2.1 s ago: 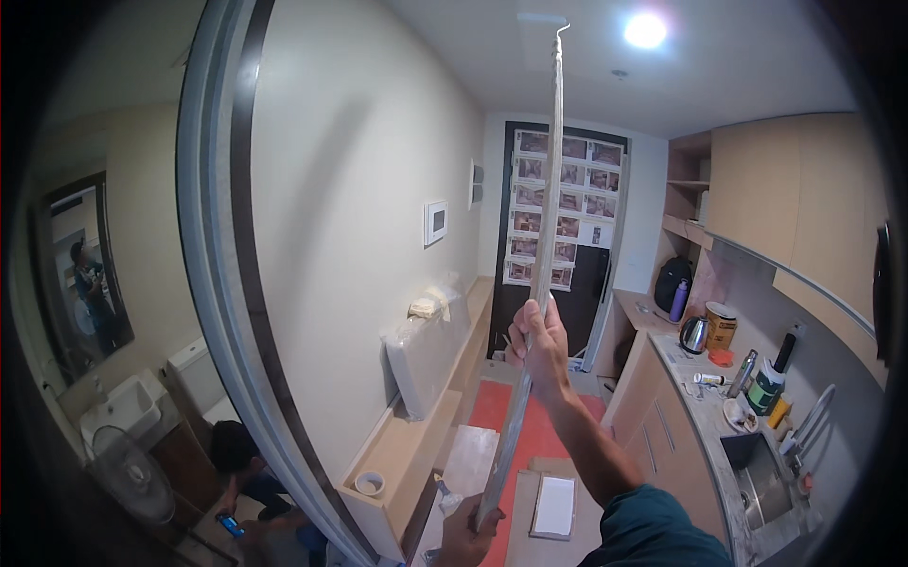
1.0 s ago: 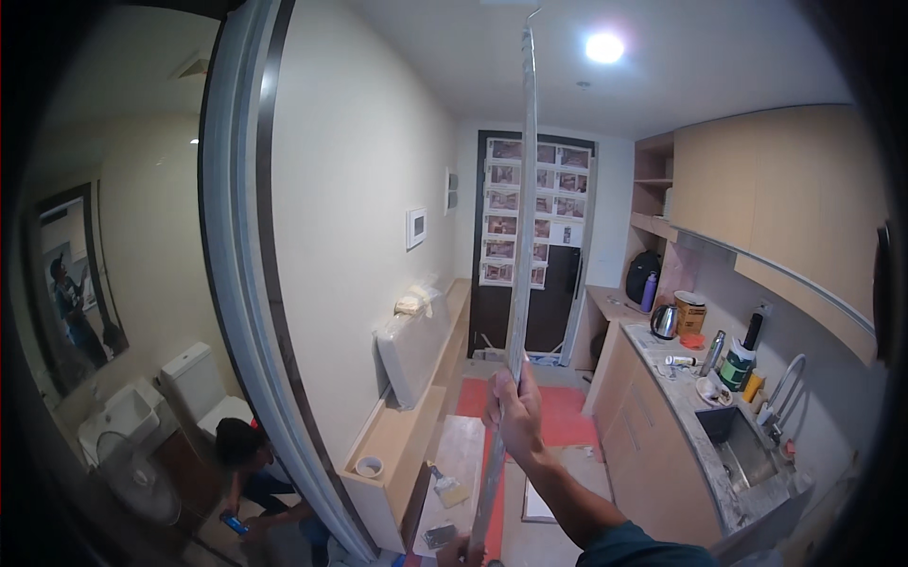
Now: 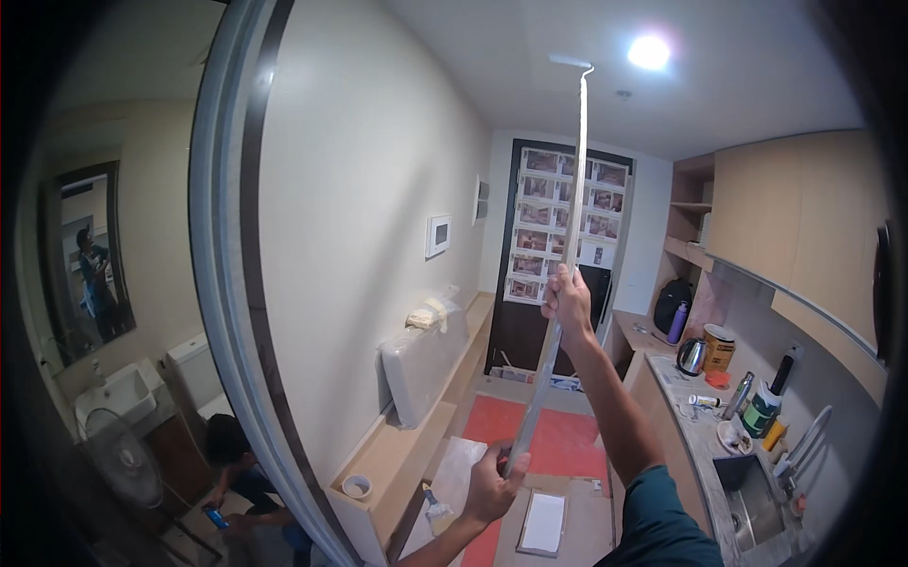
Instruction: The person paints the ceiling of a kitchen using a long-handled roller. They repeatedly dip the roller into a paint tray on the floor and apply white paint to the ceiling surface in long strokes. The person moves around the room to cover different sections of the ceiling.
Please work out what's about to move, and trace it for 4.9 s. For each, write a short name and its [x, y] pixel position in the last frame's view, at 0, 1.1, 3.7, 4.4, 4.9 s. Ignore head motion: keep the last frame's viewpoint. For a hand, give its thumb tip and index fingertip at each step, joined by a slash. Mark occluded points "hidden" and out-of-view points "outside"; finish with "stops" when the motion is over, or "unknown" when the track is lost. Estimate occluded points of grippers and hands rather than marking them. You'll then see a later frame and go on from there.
long-handled paint roller: [569, 262] [602, 254] [621, 405] [654, 414] [642, 355]
left hand: [524, 457]/[517, 449] [582, 422]/[573, 418] unknown
right hand: [560, 266]/[559, 275] [593, 250]/[591, 259] [555, 557]/[559, 557] [574, 559]/[576, 563] [628, 359]/[641, 342]

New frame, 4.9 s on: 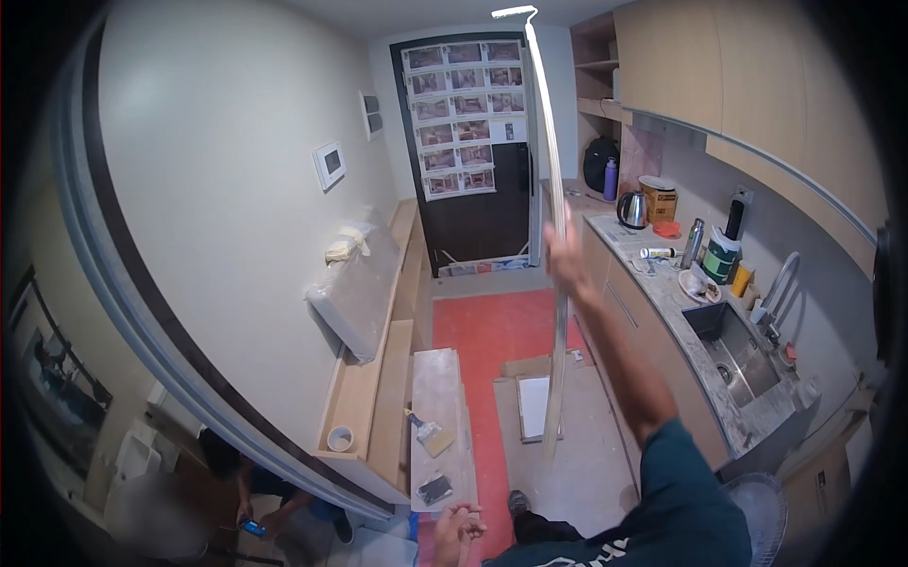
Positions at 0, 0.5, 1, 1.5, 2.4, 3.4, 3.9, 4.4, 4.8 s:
long-handled paint roller: [559, 220] [510, 78] [491, 95] [488, 87] [515, 97] [551, 101] [596, 270] [593, 447] [599, 386]
left hand: [458, 513]/[467, 511] [402, 457]/[413, 451] [398, 450]/[413, 444] [398, 453]/[410, 443] [399, 448]/[414, 441] [426, 429]/[436, 424] [480, 429]/[487, 433] [590, 508]/[589, 515] [602, 433]/[594, 435]
right hand: [543, 228]/[556, 206] [495, 75]/[500, 78] [477, 95]/[499, 86] [471, 89]/[488, 82] [503, 98]/[504, 91] [545, 100]/[542, 93] [590, 340]/[589, 345] [596, 541]/[603, 541] [607, 551]/[613, 552]

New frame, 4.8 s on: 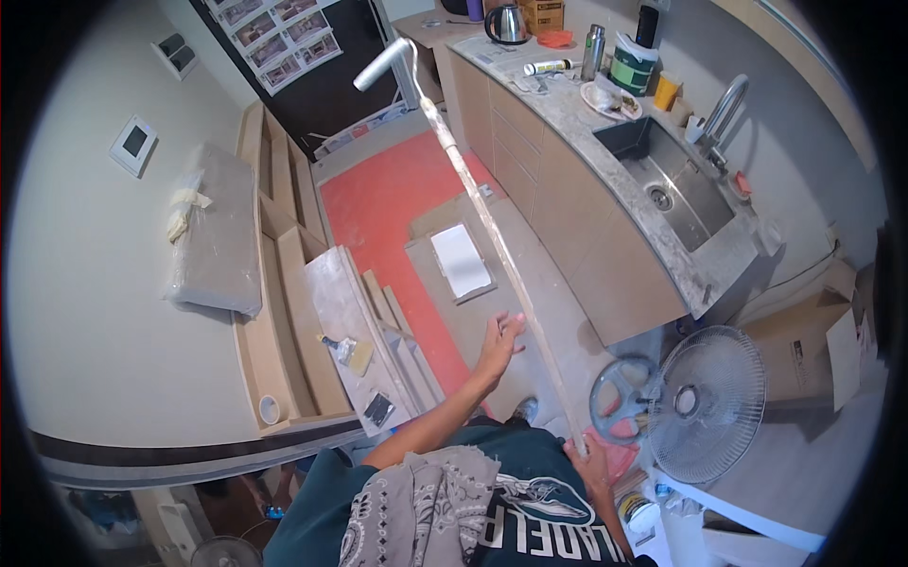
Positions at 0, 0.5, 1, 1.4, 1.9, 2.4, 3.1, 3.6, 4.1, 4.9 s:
long-handled paint roller: [502, 255] [548, 295] [535, 339] [529, 314] [512, 303] [527, 354] [553, 403] [526, 349] stops
yellow and green paint can: [638, 517] [638, 517] [638, 517] [638, 517] [638, 517] [638, 517] [638, 517] [638, 517] [634, 508] [580, 379]
left hand: [519, 318]/[513, 314] [512, 374]/[498, 361] [453, 410]/[452, 412] [473, 398]/[472, 402] [480, 415]/[478, 416] [467, 401]/[459, 396] [680, 245]/[684, 220] [672, 226]/[676, 209] [667, 221]/[670, 198] [615, 275]/[616, 263]
right hand: [566, 444]/[573, 441] [537, 324]/[541, 320] [533, 353]/[537, 351] [533, 346]/[534, 344] [520, 334]/[521, 333] [530, 366]/[535, 358] [550, 404]/[550, 405] [633, 500]/[644, 509] [646, 506]/[644, 514] [595, 375]/[593, 377]

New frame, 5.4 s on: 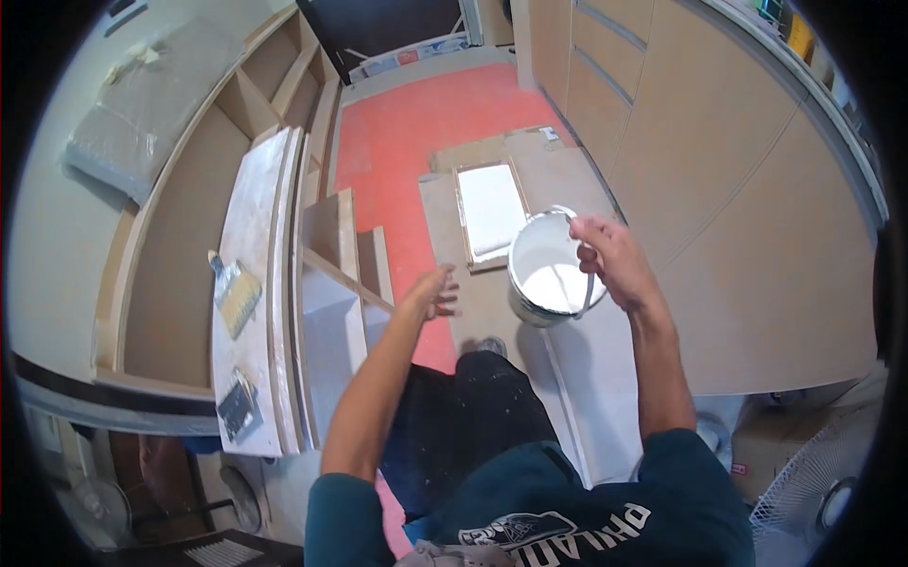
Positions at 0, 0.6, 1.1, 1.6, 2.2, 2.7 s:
yellow and green paint can: [553, 272] [456, 218] [433, 225] [438, 223] stops
left hand: [449, 262]/[452, 275] [404, 232]/[417, 242] [387, 246]/[388, 248] [392, 237]/[387, 234] [398, 232]/[393, 228] [409, 217]/[405, 226]
right hand: [574, 225]/[564, 231] [409, 216]/[432, 198] [408, 211]/[428, 199] [423, 204]/[439, 197] [428, 208]/[446, 201] [426, 227]/[443, 210]

